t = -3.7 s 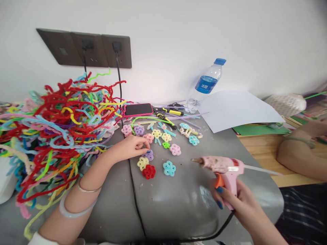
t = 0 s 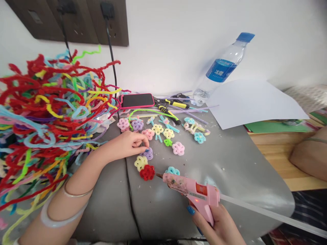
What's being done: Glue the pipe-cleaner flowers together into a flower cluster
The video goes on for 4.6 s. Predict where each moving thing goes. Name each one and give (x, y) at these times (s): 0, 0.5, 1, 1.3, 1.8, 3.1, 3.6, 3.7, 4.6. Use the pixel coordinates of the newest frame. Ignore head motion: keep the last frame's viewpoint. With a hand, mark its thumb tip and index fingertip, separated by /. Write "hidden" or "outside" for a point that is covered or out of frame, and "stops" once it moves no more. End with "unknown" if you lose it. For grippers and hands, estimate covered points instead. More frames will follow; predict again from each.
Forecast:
pink hot glue gun: (198, 193) (226, 171) (249, 154) (237, 150) stops
light blue pipe-cleaner flower: (172, 172) (172, 172) (172, 172) (172, 172) (172, 172) (184, 166) (175, 177) (173, 175) (169, 179)

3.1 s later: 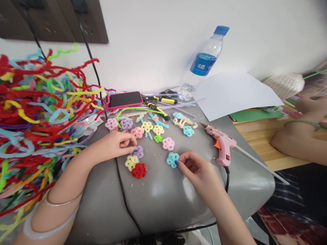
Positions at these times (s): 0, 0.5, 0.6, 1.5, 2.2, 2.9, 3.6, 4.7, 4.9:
light blue pipe-cleaner flower: (173, 160) (165, 172) (163, 170) (159, 175) (165, 174) (149, 169) (148, 170) (145, 171) (145, 171)
left hand: (134, 148)/(132, 149) (134, 149)/(133, 149) (134, 149)/(133, 149) (134, 149)/(133, 149) (134, 150)/(133, 150) (134, 150)/(134, 151) (131, 147)/(132, 145) (128, 175)/(134, 176) (129, 175)/(134, 176)
right hand: (177, 161)/(179, 164) (171, 169)/(168, 170) (171, 168)/(167, 168) (170, 181)/(163, 178) (175, 179)/(170, 176) (156, 172)/(148, 175) (154, 174)/(149, 172) (151, 173)/(146, 172) (149, 172)/(146, 174)

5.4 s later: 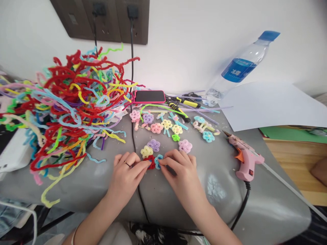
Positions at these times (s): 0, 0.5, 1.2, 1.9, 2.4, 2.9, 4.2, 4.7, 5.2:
pink hot glue gun: (246, 153) (246, 153) (246, 153) (246, 153) (247, 156) (285, 151) (186, 158) (171, 142) (161, 141)
right hand: (161, 162)/(160, 166) (161, 161)/(160, 166) (165, 163)/(161, 163) (220, 162)/(222, 166) (240, 171)/(245, 173) (263, 170)/(263, 194) (189, 171)/(212, 189) (177, 153)/(196, 164) (167, 149)/(191, 158)

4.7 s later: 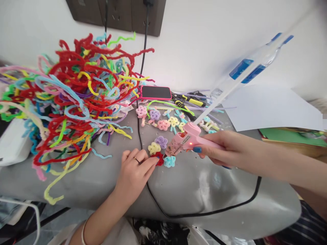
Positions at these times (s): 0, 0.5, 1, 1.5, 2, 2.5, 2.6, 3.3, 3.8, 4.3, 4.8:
pink hot glue gun: (185, 139) (175, 137) (174, 135) (174, 134) (174, 137) (178, 132) (188, 129) (270, 160) (267, 160) (263, 160) (263, 160)
right hand: (191, 150)/(208, 161) (181, 145)/(205, 155) (180, 142)/(209, 148) (179, 142)/(207, 147) (180, 145)/(207, 150) (184, 141)/(211, 148) (194, 136)/(222, 150) (271, 162)/(253, 177) (266, 157)/(255, 175) (237, 169)/(235, 167) (175, 159)/(172, 162)

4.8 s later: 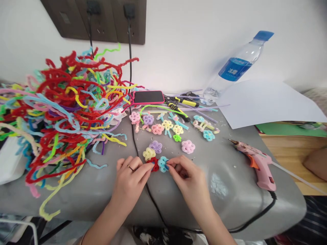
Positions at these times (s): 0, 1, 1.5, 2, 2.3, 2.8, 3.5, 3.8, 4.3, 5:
right hand: (170, 164)/(167, 167) (166, 165)/(161, 167) (165, 166)/(161, 169) (164, 165)/(160, 171) (163, 165)/(161, 171) (163, 165)/(161, 173) (165, 164)/(160, 171) stops

